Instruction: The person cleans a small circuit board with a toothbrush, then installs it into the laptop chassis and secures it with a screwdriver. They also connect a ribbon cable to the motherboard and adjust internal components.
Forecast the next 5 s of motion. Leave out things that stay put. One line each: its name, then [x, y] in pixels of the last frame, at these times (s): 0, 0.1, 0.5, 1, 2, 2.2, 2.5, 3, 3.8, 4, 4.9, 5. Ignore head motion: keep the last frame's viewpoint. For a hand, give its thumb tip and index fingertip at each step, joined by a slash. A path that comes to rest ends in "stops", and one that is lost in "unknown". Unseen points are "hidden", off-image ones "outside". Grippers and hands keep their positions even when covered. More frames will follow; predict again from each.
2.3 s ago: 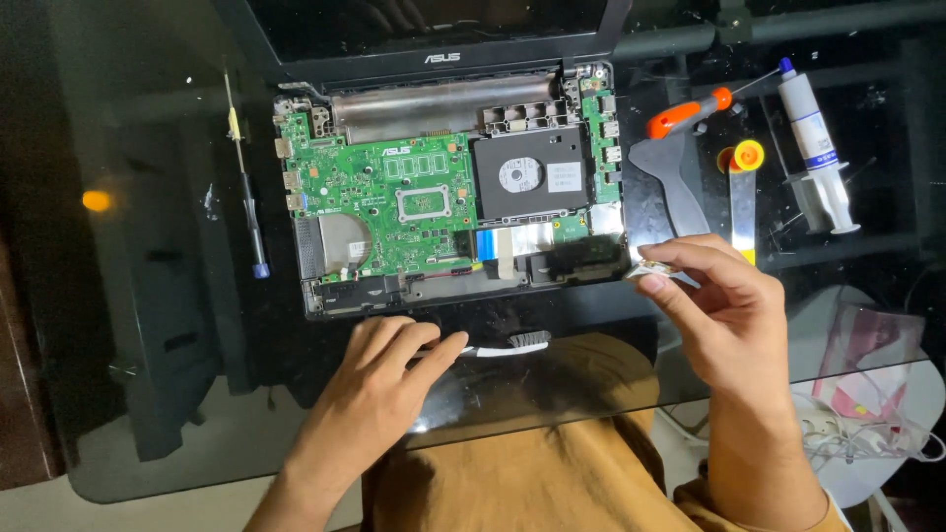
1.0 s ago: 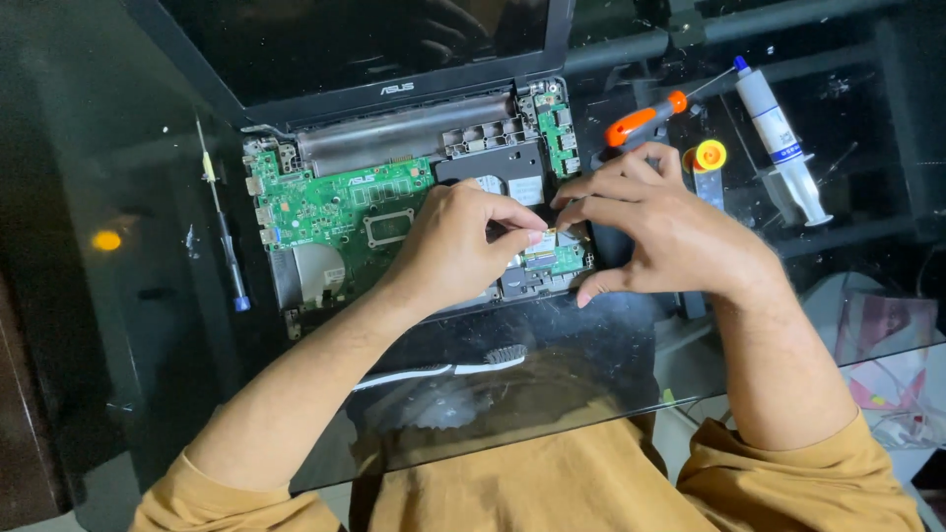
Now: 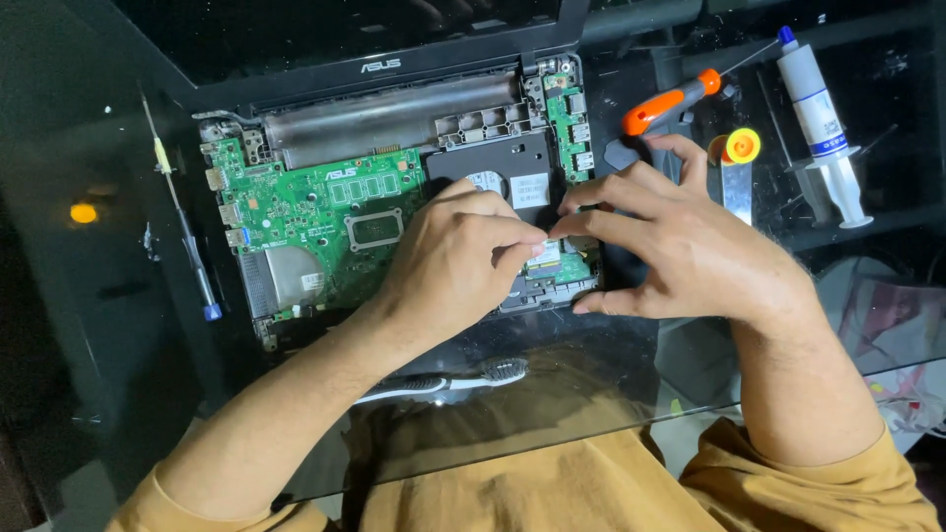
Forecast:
thin screwdriver with black handle and blue cap: [179, 214] [179, 214] [179, 214] [179, 214] [172, 189] [195, 196] [103, 194] [481, 288] [475, 309] [480, 306] stops
left hand: [541, 246]/[545, 242] [558, 279]/[545, 234] [547, 282]/[547, 235] [547, 271]/[551, 239] [194, 231]/[158, 233] [199, 226]/[155, 216] [88, 238]/[80, 249] [421, 331]/[438, 324] [425, 338]/[448, 337] [429, 336]/[453, 332] [408, 317]/[440, 359] [411, 321]/[443, 361]
right hand: [574, 312]/[563, 237] [575, 312]/[559, 230] [576, 308]/[563, 233] [575, 304]/[560, 233] [566, 331]/[549, 259] [562, 324]/[552, 260] [569, 323]/[566, 259] [519, 280]/[518, 278] [511, 291]/[501, 287] [513, 293]/[510, 296] [635, 217]/[634, 214] [633, 209]/[634, 208]

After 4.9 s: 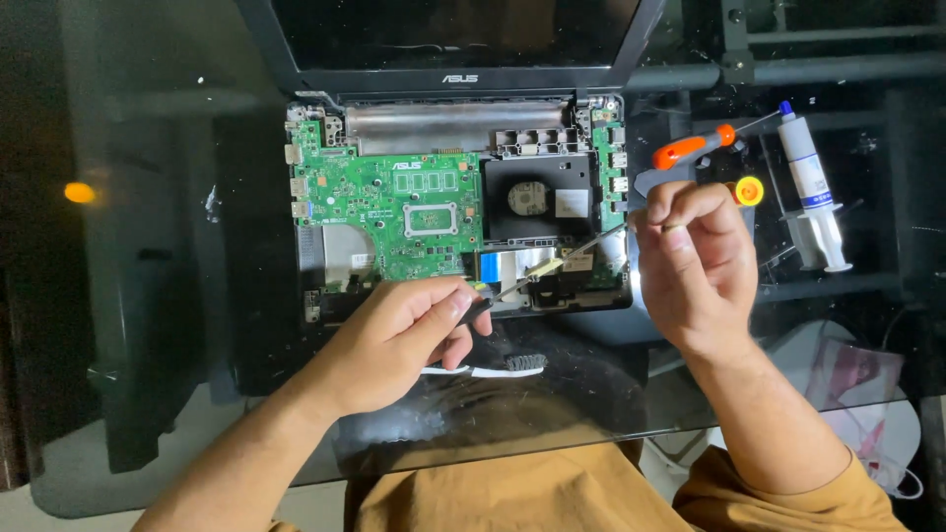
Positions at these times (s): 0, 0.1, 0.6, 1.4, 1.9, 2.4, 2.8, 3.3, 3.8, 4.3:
thin screwdriver with black handle and blue cap: [510, 290] [516, 294] [519, 299] [497, 280] [441, 233] [509, 234] [565, 236] [625, 248] hidden hidden
tiny screw: [664, 228] [664, 225] [642, 244] [629, 242] hidden hidden hidden hidden hidden hidden
left hand: [461, 294]/[483, 338] [464, 298]/[486, 339] [464, 303]/[491, 344] [462, 298]/[475, 274] [400, 251]/[414, 246] [450, 208]/[500, 216] [530, 200]/[547, 214] [612, 207]/[572, 245] [679, 212]/[607, 262] [650, 221]/[642, 281]
right hand: [670, 226]/[669, 224] [667, 220]/[668, 220] [645, 232]/[646, 237] [634, 243]/[631, 238] [578, 336]/[584, 276] [540, 358]/[573, 273] [546, 355]/[577, 275] [548, 357]/[581, 276] [556, 354]/[590, 291] [554, 350]/[581, 310]

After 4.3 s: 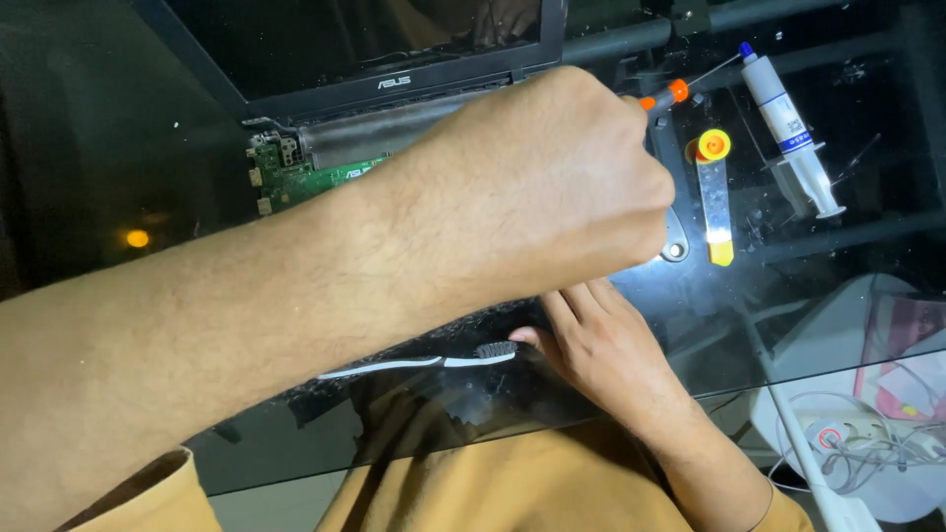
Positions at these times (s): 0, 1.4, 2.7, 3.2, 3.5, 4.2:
left hand: [550, 186]/[547, 247] [596, 152]/[577, 196] [627, 165]/[608, 220] [621, 159]/[591, 213] [578, 149]/[553, 204] [585, 173]/[541, 216]
right hand: [510, 328]/[534, 286] [501, 332]/[524, 266] [508, 333]/[538, 300] [513, 329]/[537, 291] [509, 325]/[529, 275] [513, 326]/[536, 294]

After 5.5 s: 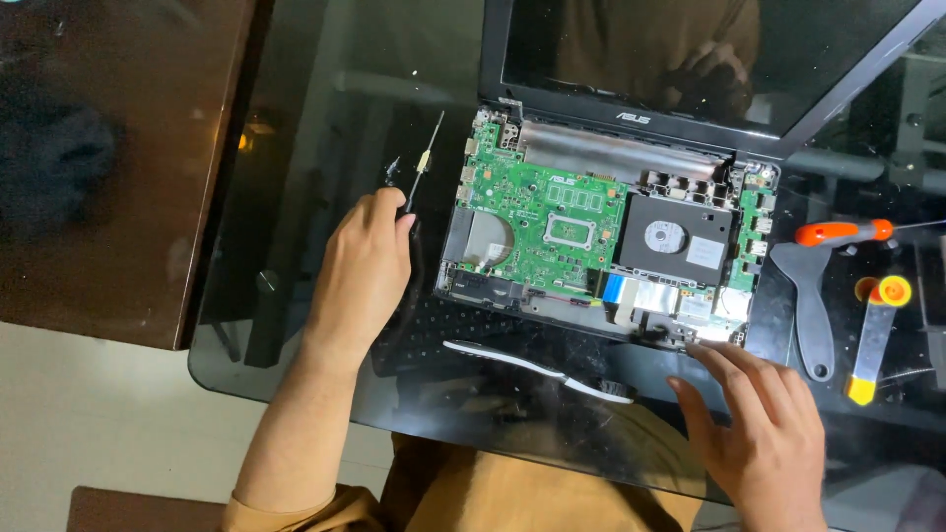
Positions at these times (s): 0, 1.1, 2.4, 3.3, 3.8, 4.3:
left hand: [410, 222]/[403, 211] [471, 294]/[462, 266] [461, 284]/[460, 264] [455, 288]/[463, 266] [453, 286]/[461, 266] [453, 288]/[456, 272]
right hand: [675, 382]/[695, 348] [749, 369]/[775, 330] [666, 403]/[691, 405] [496, 274]/[486, 261] [491, 275]/[477, 266] [492, 277]/[487, 271]

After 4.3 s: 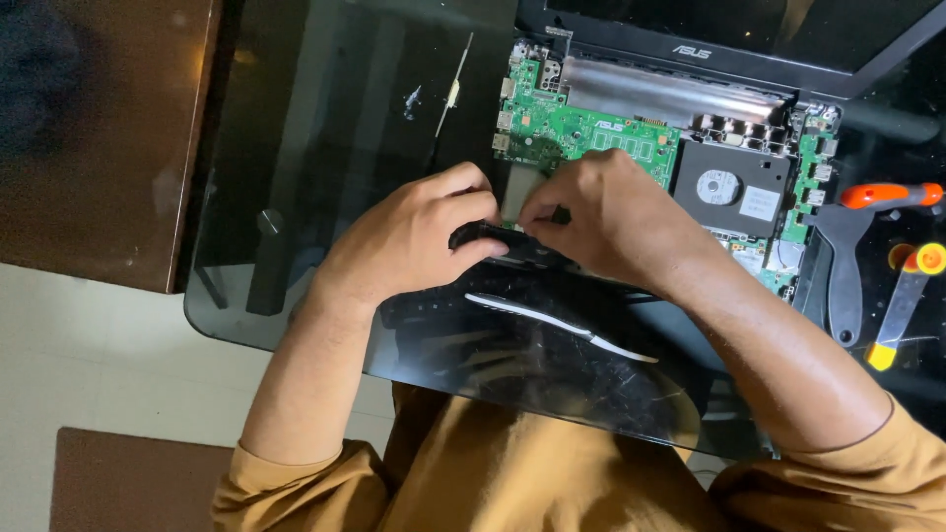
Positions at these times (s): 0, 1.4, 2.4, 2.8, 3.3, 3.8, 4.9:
left hand: [494, 247]/[496, 229] [495, 244]/[494, 235] [495, 244]/[492, 234] [497, 244]/[493, 234] [498, 243]/[490, 231] [500, 246]/[490, 235] [508, 213]/[504, 194]
right hand: [534, 235]/[527, 228] [528, 226]/[524, 219] [532, 229]/[535, 185] [539, 202]/[529, 199] [556, 228]/[535, 228] [543, 230]/[541, 229] [859, 248]/[865, 218]

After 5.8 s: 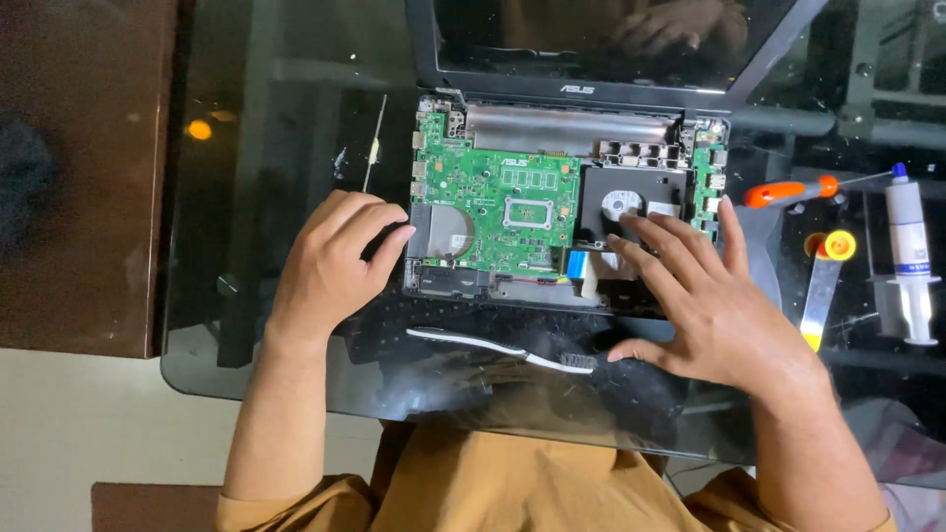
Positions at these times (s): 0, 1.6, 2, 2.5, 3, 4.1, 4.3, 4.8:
black ASUS laptop: [565, 210] [587, 220] [606, 197] [601, 197] [648, 219] [648, 219] [648, 219] [621, 221]
black laptop cooling fan: hidden hidden outside outside outside outside [652, 231] [547, 167]
left hand: [409, 228]/[404, 221] outside [554, 263]/[552, 226] [560, 289]/[548, 237] [717, 40]/outside outside/[811, 10] [712, 293]/[669, 259] [571, 177]/[608, 198]
right hand: [605, 358]/[615, 241] [588, 322]/[631, 265] [588, 315]/[616, 255] [579, 336]/[607, 236] [575, 339]/[617, 265] [576, 345]/[611, 258] [583, 348]/[609, 235] [565, 335]/[576, 231]

